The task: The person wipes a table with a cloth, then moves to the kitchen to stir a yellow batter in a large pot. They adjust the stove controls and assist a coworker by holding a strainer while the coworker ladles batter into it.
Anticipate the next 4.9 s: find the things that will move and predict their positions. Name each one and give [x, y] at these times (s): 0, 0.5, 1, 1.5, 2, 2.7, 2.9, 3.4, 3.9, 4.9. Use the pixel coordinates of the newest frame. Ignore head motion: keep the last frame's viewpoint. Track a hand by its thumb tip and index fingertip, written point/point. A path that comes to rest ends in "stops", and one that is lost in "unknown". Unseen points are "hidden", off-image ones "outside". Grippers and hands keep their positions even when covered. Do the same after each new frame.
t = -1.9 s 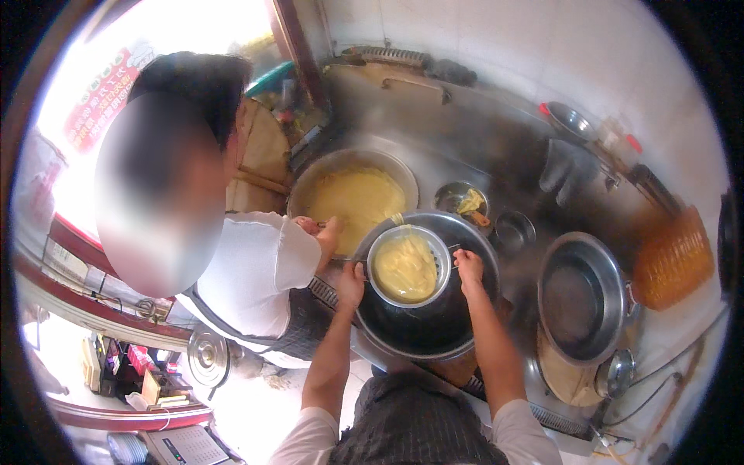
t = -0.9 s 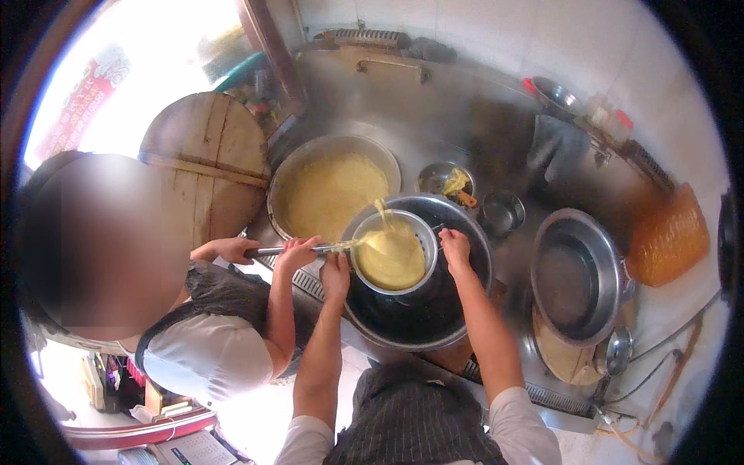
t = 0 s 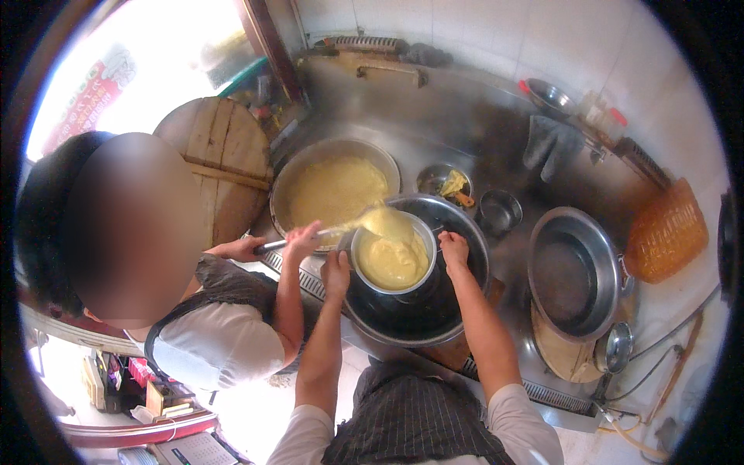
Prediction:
left hand: [343, 253]/[340, 256] [342, 252]/[339, 255] [337, 245]/[342, 250] [341, 244]/[340, 252] [339, 252]/[340, 256] [343, 253]/[341, 257] [341, 252]/[339, 255] [341, 250]/[340, 254] [333, 235]/[339, 241] [344, 249]/[344, 254]
right hand: [444, 233]/[443, 239] [442, 232]/[442, 237] [469, 230]/[463, 238] [449, 228]/[443, 236] [441, 226]/[436, 234] [444, 235]/[439, 241] [443, 235]/[438, 240] [442, 234]/[438, 240] [476, 230]/[466, 238] [443, 224]/[440, 233]

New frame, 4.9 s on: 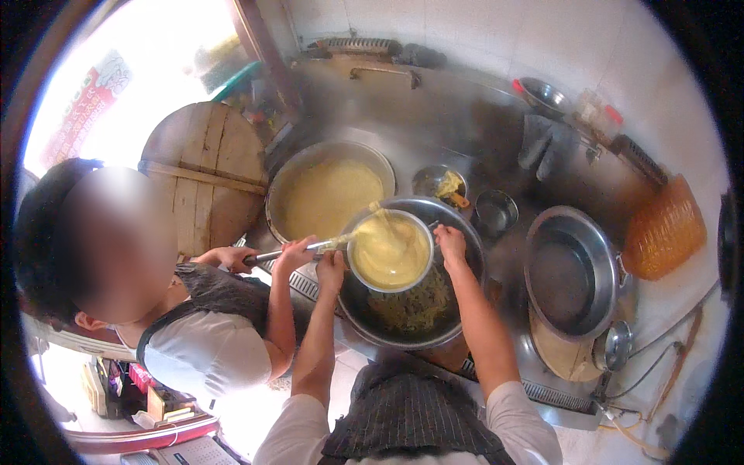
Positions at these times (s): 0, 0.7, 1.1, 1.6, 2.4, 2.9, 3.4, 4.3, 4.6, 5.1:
round two-handled metal strainer: [391, 250] [391, 255] [389, 253] [397, 258] [399, 251] [392, 255] [389, 256] [391, 258] [396, 261] [407, 241]
left hand: [339, 252]/[340, 257] [339, 256]/[338, 262] [336, 254]/[334, 258] [344, 255]/[344, 261] [342, 244]/[344, 251] [339, 251]/[340, 257] [336, 255]/[338, 261] [338, 254]/[339, 261] [343, 255]/[343, 263] [335, 227]/[340, 237]
right hand: [439, 226]/[436, 235] [441, 235]/[437, 242] [440, 234]/[435, 241] [447, 240]/[443, 247] [455, 234]/[448, 242] [442, 234]/[437, 241] [439, 237]/[435, 246] [442, 239]/[438, 245] [450, 245]/[444, 250] [482, 221]/[472, 230]

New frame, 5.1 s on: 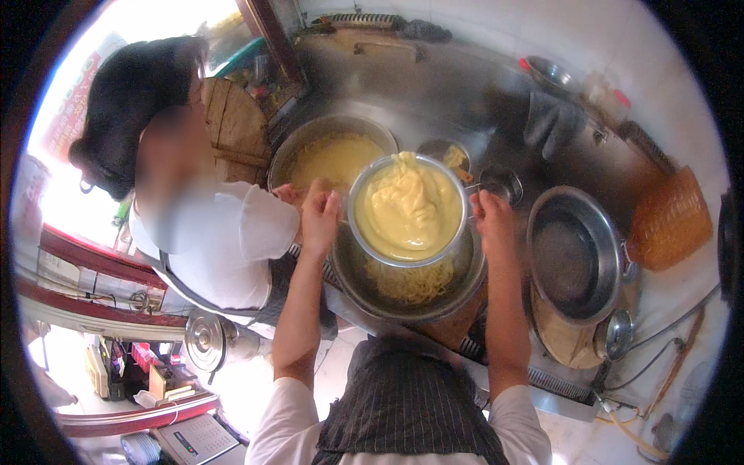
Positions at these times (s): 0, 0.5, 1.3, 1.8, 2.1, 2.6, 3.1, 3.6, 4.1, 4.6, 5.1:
round two-handled metal strainer: [407, 209] [395, 230] [389, 229] [390, 227] [393, 228] [410, 214] [396, 231] [388, 226] [390, 230] [389, 227] [419, 221]
left hand: [335, 194]/[339, 205] [342, 222]/[343, 229] [336, 226]/[338, 233] [337, 223]/[340, 231] [340, 220]/[343, 229] [335, 196]/[340, 206] [344, 224]/[344, 229] [334, 221]/[338, 230] [336, 225]/[339, 231] [334, 223]/[338, 229] [348, 204]/[352, 214]
right hand: [484, 192]/[473, 201] [449, 212]/[443, 220] [441, 210]/[435, 219] [442, 210]/[438, 217] [445, 212]/[441, 219] [487, 200]/[476, 209] [450, 214]/[443, 223] [441, 207]/[436, 217] [441, 212]/[437, 220] [442, 212]/[438, 219] [488, 206]/[479, 215]

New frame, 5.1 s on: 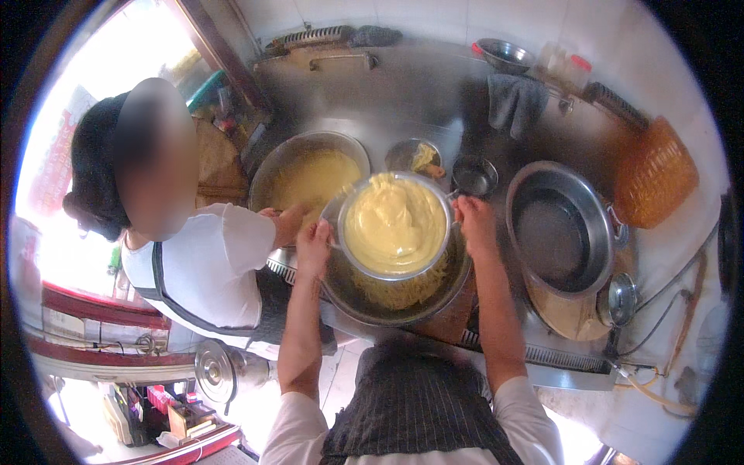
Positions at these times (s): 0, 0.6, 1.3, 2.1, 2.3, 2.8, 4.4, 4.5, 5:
round two-handled metal strainer: [394, 226] [372, 239] [369, 235] [371, 243] [370, 243] [382, 213] [366, 236] stops
left hand: [323, 221]/[329, 230] [317, 238]/[322, 246] [316, 239]/[321, 246] [316, 244]/[320, 254] [316, 244]/[322, 249] [316, 202]/[322, 215] [312, 239]/[318, 247] stops
right hand: [460, 197]/[453, 208] [424, 212]/[419, 221] [420, 209]/[416, 218] [422, 220]/[418, 227] [422, 220]/[418, 227] [444, 188]/[439, 200] [418, 211]/[413, 219] stops

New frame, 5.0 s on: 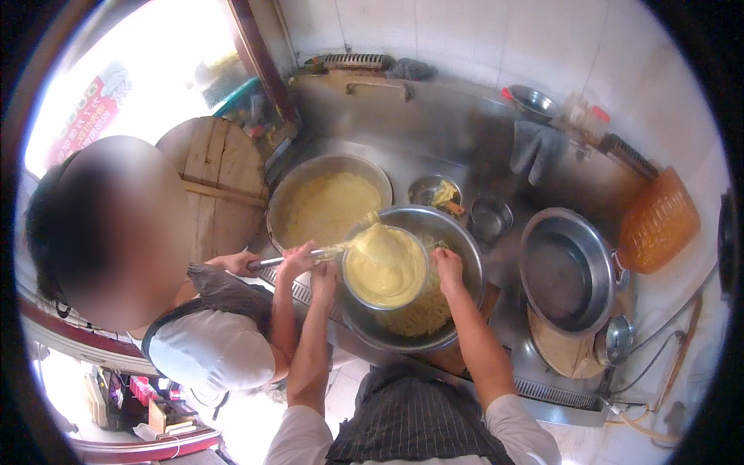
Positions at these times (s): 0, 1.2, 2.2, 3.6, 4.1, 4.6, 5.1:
round two-handled metal strainer: [385, 266] [406, 232] [381, 263] [386, 272] [401, 226] [396, 262] [388, 267]
left hand: [332, 264]/[337, 270] [339, 220]/[342, 227] [327, 260]/[332, 267] [332, 265]/[336, 273] [334, 209]/[337, 222] [339, 250]/[342, 260] [336, 261]/[341, 266]
right hand: [437, 249]/[433, 256] [472, 215]/[463, 223] [433, 243]/[429, 250] [440, 255]/[434, 263] [467, 207]/[459, 216] [452, 244]/[445, 251] [440, 249]/[434, 255]

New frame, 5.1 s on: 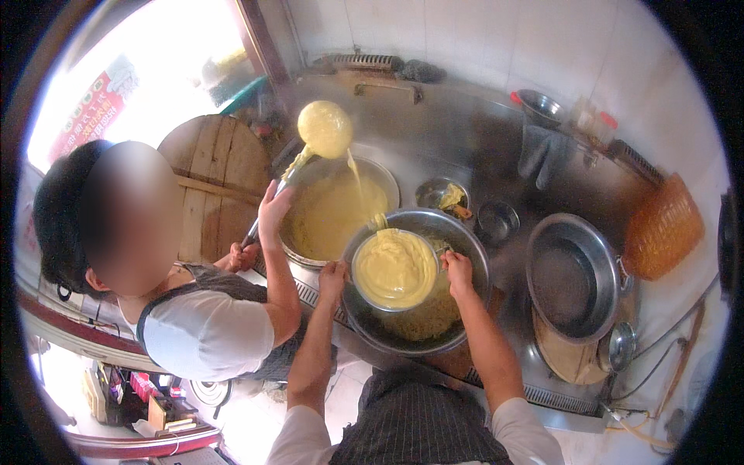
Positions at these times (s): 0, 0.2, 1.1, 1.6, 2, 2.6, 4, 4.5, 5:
round two-handled metal strainer: [394, 270] [391, 266] [392, 270] [392, 273] [406, 263] [413, 241] [401, 277] [408, 250] [396, 269]
left hand: [342, 262]/[347, 268] [337, 259]/[341, 267] [337, 264]/[342, 272] [338, 263]/[344, 271] [350, 246]/[353, 256] [347, 223]/[353, 232] [350, 268]/[356, 275] [356, 248]/[358, 251] [346, 259]/[351, 267]
right hand: [447, 252]/[441, 259] [442, 247]/[436, 254] [445, 250]/[438, 258] [447, 257]/[440, 266] [464, 248]/[457, 256] [477, 223]/[469, 231] [451, 258]/[449, 262] [461, 227]/[455, 234] [458, 248]/[456, 256]

